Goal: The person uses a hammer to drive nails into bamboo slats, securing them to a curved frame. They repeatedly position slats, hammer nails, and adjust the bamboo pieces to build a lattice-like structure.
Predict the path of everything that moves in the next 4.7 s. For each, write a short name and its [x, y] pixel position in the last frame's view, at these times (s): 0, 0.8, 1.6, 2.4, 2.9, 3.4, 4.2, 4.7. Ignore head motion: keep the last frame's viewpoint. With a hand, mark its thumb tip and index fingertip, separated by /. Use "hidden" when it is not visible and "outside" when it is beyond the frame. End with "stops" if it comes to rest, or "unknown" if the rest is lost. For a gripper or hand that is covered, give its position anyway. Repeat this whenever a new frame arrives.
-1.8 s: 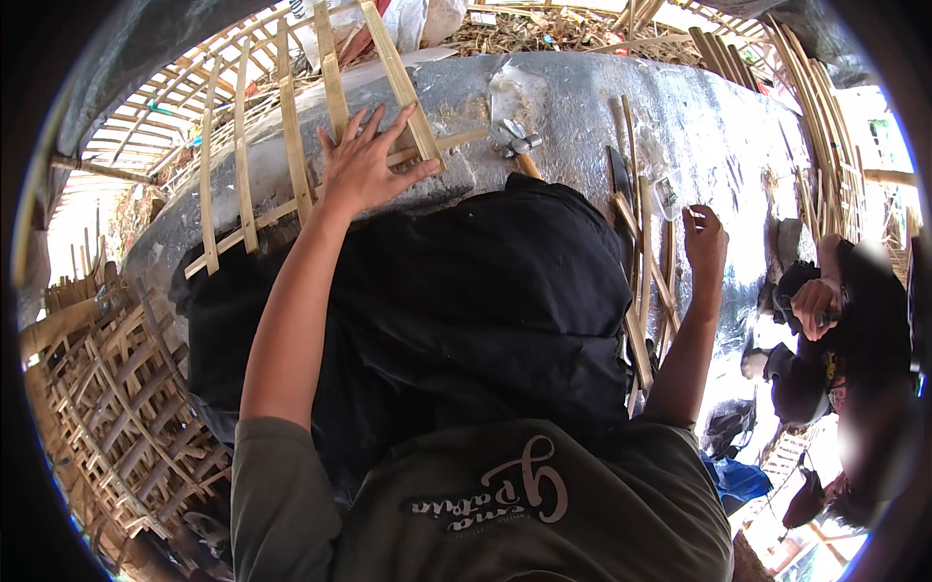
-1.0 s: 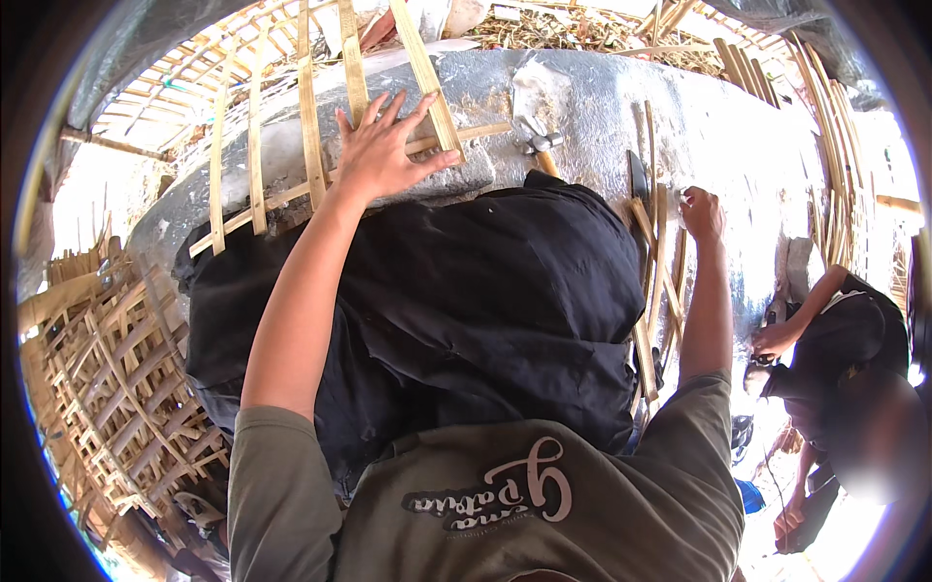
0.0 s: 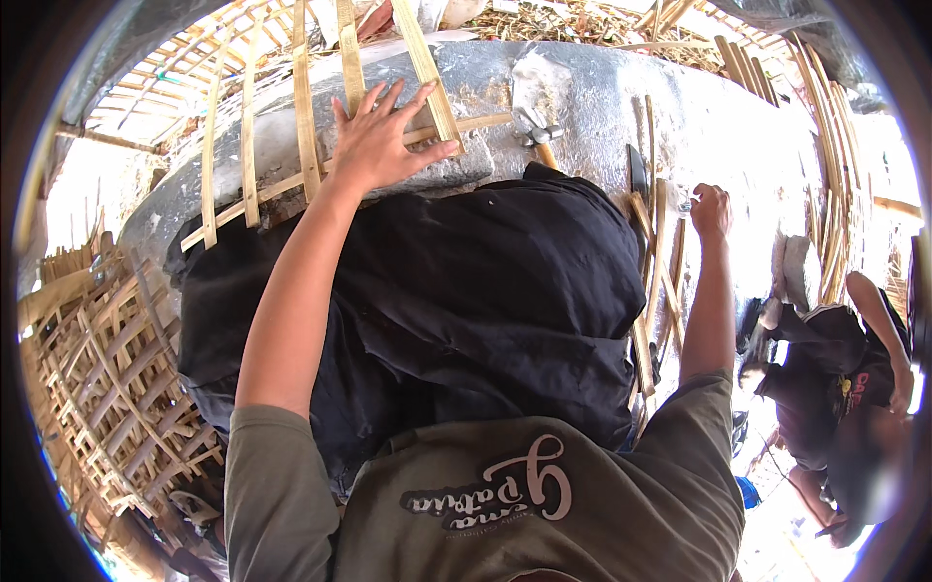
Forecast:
right hand: [694, 200]/[695, 195] [697, 191]/[699, 192] [701, 194]/[698, 189] [700, 198]/[700, 192] [705, 202]/[709, 196] [669, 208]/[670, 196] [687, 208]/[689, 201] [677, 209]/[678, 204]

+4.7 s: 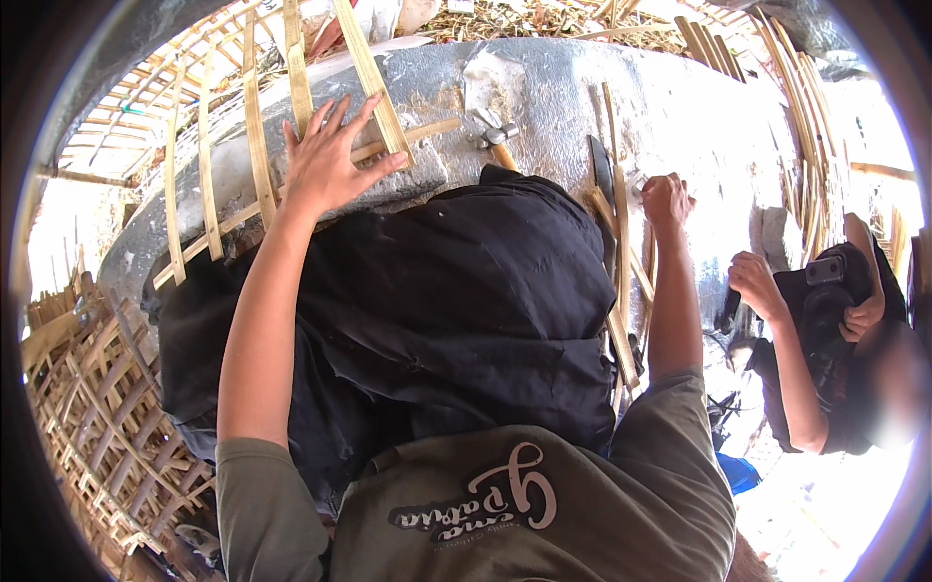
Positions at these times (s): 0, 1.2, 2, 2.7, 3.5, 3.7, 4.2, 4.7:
small metal nail: hidden hidden [664, 143] [392, 109] [405, 126] [404, 127] [402, 127] [410, 127]
right hand: [646, 195]/[646, 190] [653, 189]/[657, 187] [668, 144]/[676, 131] [403, 105]/[399, 98] [403, 126]/[412, 119] [405, 123]/[416, 119] stops

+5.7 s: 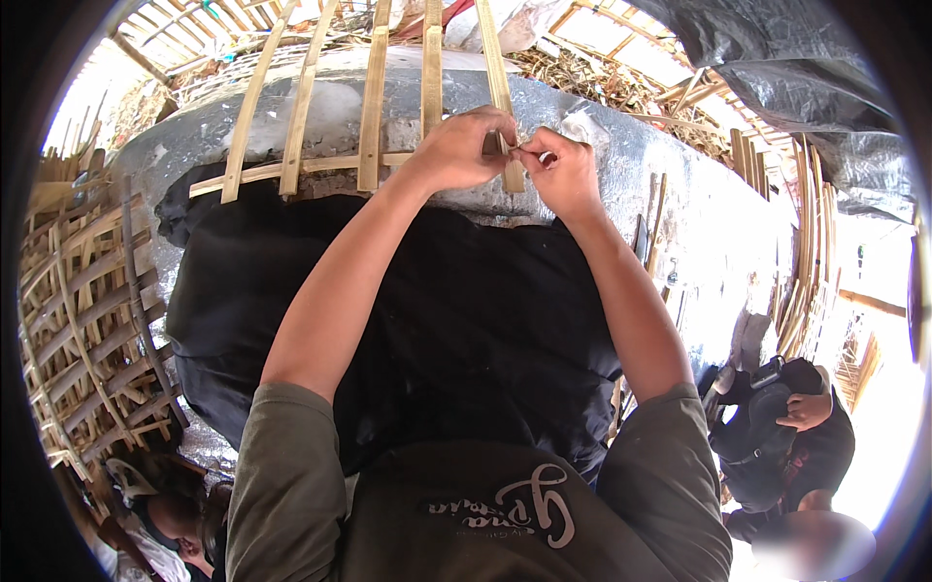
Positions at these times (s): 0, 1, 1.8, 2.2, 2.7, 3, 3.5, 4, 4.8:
right hand: [520, 152]/[529, 151] [528, 152]/[532, 151] [525, 158]/[531, 157] [527, 154]/[533, 152] [528, 152]/[529, 148] [538, 151]/[532, 140] [553, 135]/[556, 123] [544, 134]/[552, 126] [585, 239]/[586, 234]

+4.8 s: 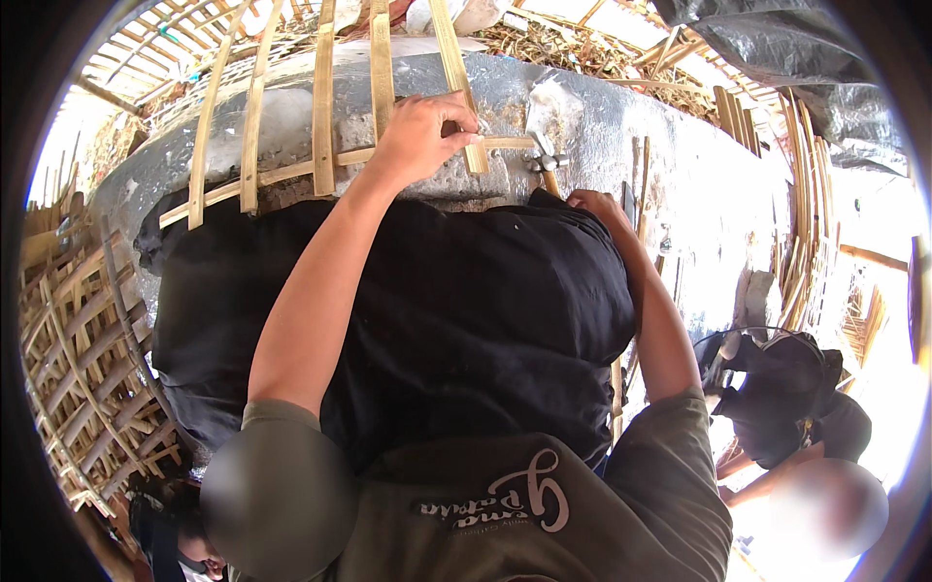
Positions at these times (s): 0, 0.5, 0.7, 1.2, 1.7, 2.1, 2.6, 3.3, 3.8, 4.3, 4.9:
claw hammer with wooden handle: [549, 179] [566, 176] [599, 165] [599, 137] [588, 138] [566, 135] [554, 122] [539, 137] [544, 131] [542, 133] [537, 138]
right hand: [568, 214]/[569, 208] [574, 198]/[584, 194] [592, 182]/[604, 185] [599, 162]/[607, 162] [590, 164]/[599, 165] [578, 162]/[582, 152] [562, 149]/[565, 134] [552, 160]/[557, 150] stops

